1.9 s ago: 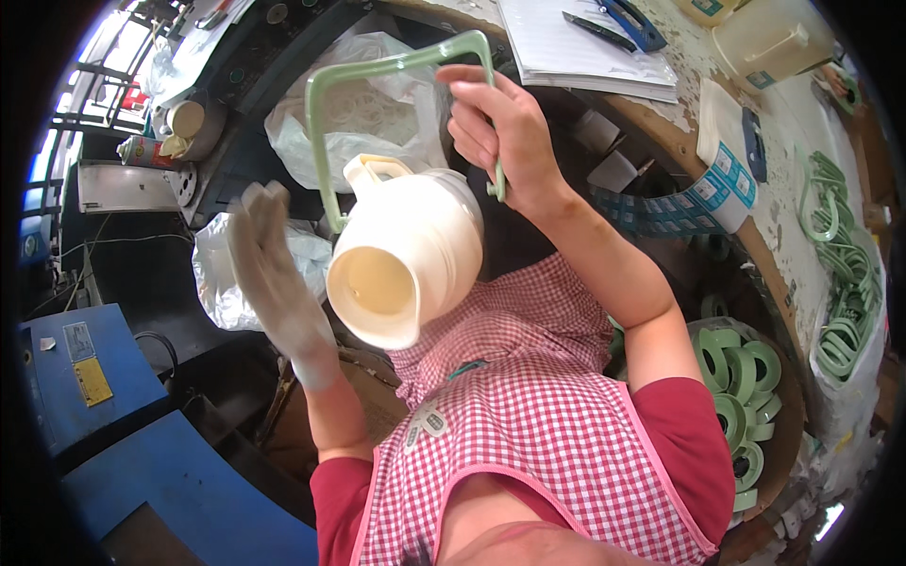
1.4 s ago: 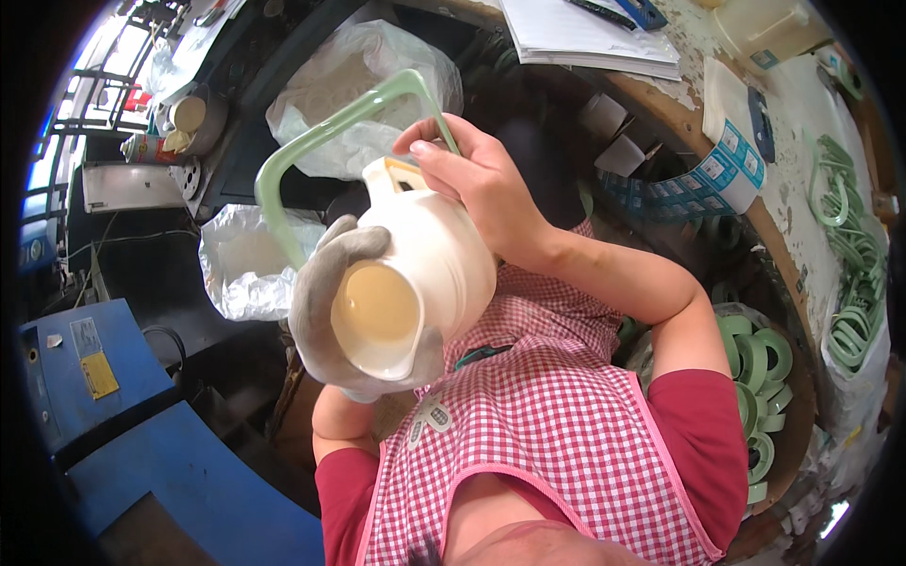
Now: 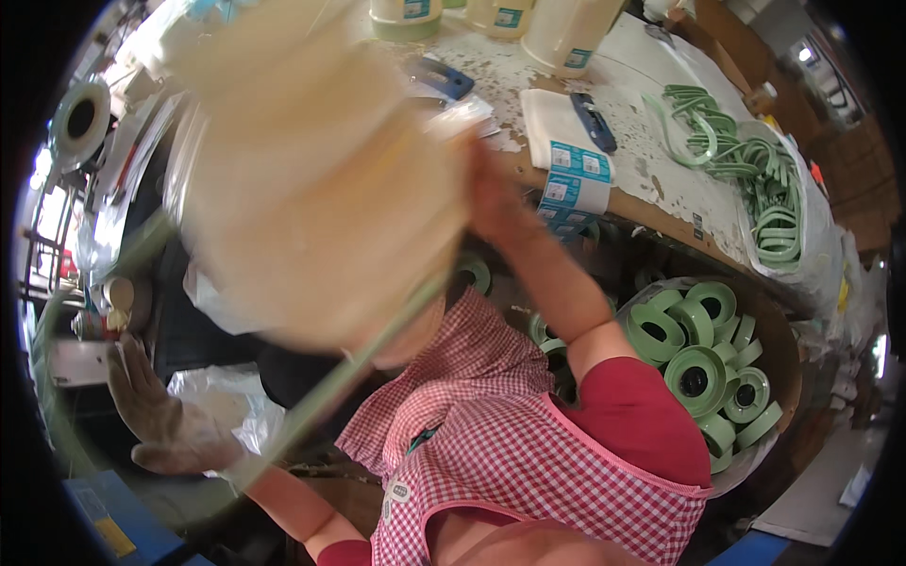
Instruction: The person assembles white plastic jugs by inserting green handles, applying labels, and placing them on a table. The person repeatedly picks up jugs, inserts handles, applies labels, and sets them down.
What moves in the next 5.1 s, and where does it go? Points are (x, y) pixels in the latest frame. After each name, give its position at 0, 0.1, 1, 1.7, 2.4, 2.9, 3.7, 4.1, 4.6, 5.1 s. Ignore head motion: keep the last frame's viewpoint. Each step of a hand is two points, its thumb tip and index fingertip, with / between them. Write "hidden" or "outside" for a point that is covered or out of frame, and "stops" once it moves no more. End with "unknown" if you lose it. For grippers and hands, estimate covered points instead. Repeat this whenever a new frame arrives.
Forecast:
green U-shaped handle: (64, 410) (315, 169) hidden hidden hidden hidden hidden hidden hidden hidden
white plastic jug: (319, 177) (486, 100) (561, 56) stops
blue barcode label: (595, 166) (595, 166) (595, 166) (598, 159) (597, 162) (532, 198) (410, 274) (399, 191) (378, 189) (394, 184)
strip of blue labels: (573, 195) (573, 195) (573, 195) (573, 199) (568, 196) (560, 193) (569, 214) stops
left hand: (130, 442)/(120, 354) (148, 432)/(144, 362) (265, 329)/(283, 312) (353, 316)/(373, 315) (350, 322)/(370, 322) (340, 321)/(361, 320) (400, 559)/outside outside outside outside
right hand: (463, 138)/(430, 145) (597, 84)/(569, 66) (599, 214)/(613, 232) (600, 156)/(595, 142) (595, 156)/(597, 148) (591, 179)/(603, 177) (429, 234)/(417, 217) (412, 159)/(409, 138) (400, 158)/(396, 144) (408, 150)/(403, 136)

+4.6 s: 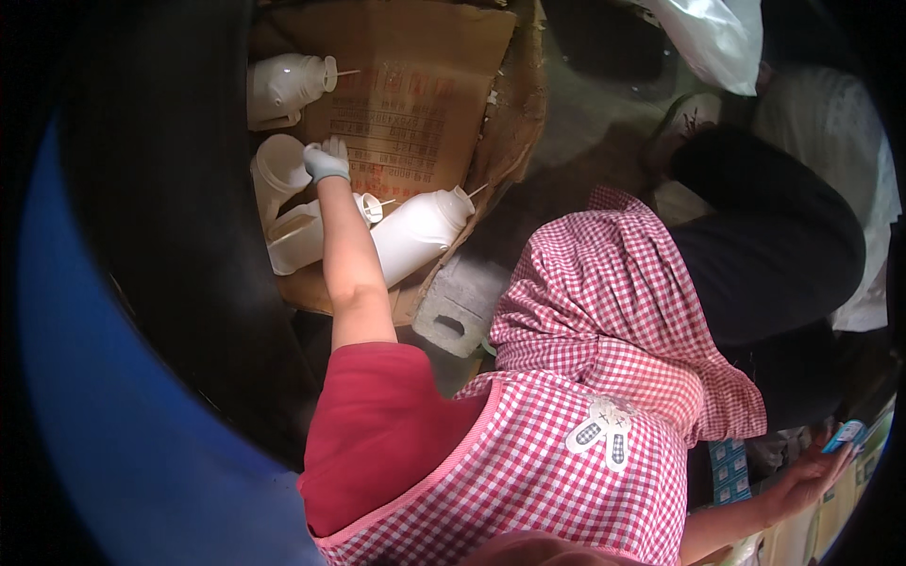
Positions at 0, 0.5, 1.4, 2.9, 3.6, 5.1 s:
white plastic jug: (278, 175) (298, 165) (814, 359) (796, 357) (784, 303) hidden
blue barcode label: (845, 436) (838, 433) (760, 445) (738, 418) (697, 346) hidden
left hand: (316, 141)/(317, 140) (302, 165)/(290, 150) (693, 432)/(713, 450) (710, 371)/(774, 403) (731, 378)/(786, 359) unknown
right hand: (840, 455)/(849, 439) (840, 452)/(849, 436) (767, 462)/(779, 454) (729, 451)/(742, 439) unknown

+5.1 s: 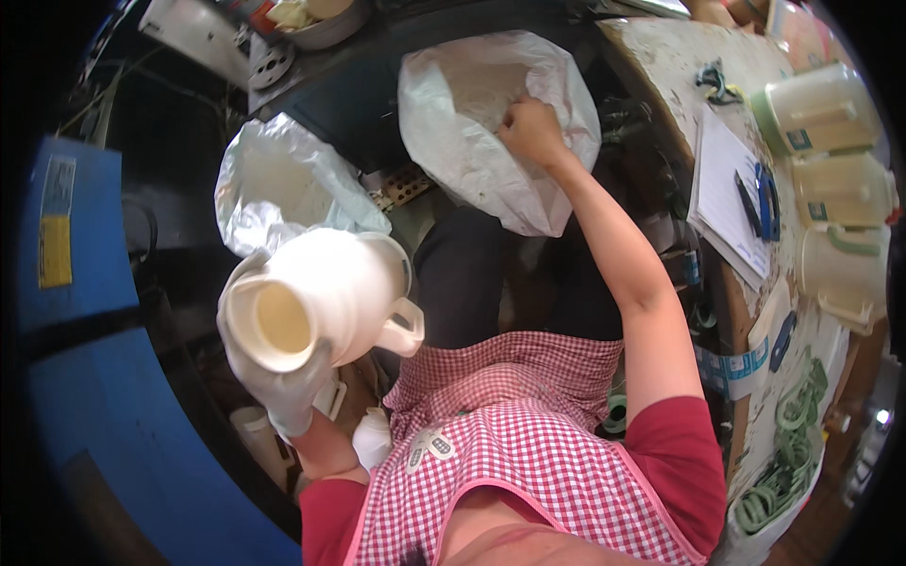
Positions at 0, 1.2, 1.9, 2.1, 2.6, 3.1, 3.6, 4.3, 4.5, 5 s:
white plastic jug: (326, 297) (349, 399) (507, 295) (510, 294) (510, 305) (516, 305) (534, 312) (534, 311) (537, 310) (526, 312)
blue staple gun: (767, 201) (767, 201) (770, 201) (760, 191) (733, 181) stops
black utility knife: (746, 204) hidden hidden hidden (766, 216) (763, 213) (725, 233) (619, 282) (610, 242) (714, 205)
small blue logo sticker: hidden hidden hidden hidden hidden hidden (548, 284) (538, 286) (540, 285) (516, 281)
left hand: (333, 335)/(251, 272) (230, 519)/outside (560, 149)/(521, 138) (557, 140)/(524, 142) (556, 146)/(522, 151) (565, 141)/(541, 143) (498, 260)/(515, 231) (519, 284)/(518, 226) (519, 288)/(523, 230) (486, 267)/(486, 205)
right hand: (500, 125)/(505, 126) (730, 238)/(741, 202) (754, 195)/(768, 206) (739, 181)/(754, 191) (757, 203)/(758, 203) (754, 201)/(759, 212) (572, 286)/(583, 289) (576, 267)/(608, 265) (555, 240)/(579, 230) (680, 188)/(694, 183)

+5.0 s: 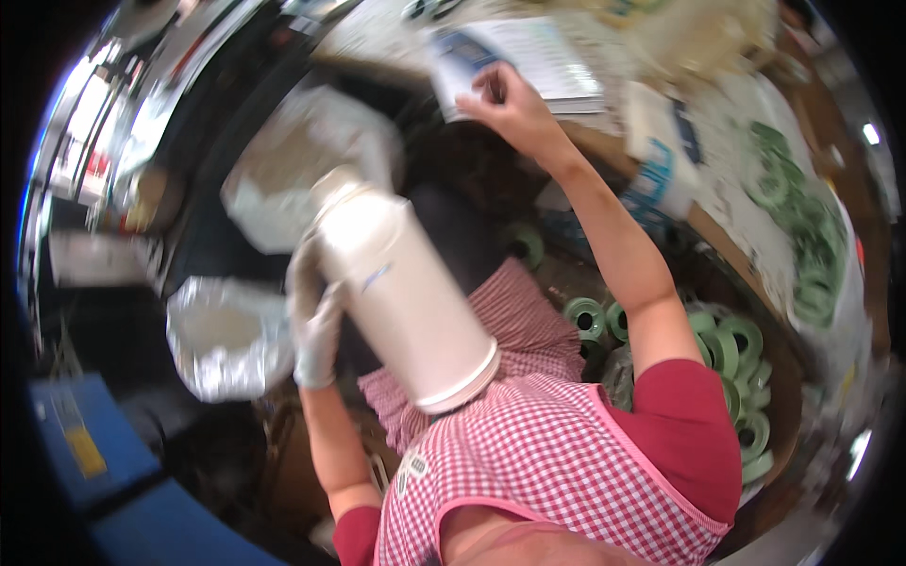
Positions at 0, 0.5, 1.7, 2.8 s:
white plastic jug: (403, 294) (332, 293) (442, 129) (342, 194)
black utility knife: (494, 91) (542, 66) stops
left hand: (341, 281)/(317, 239) (162, 270)/(182, 215) (112, 225)/(156, 164) unknown
right hand: (461, 105)/(477, 91) (487, 218)/(503, 265) outside (272, 111)/(278, 82)

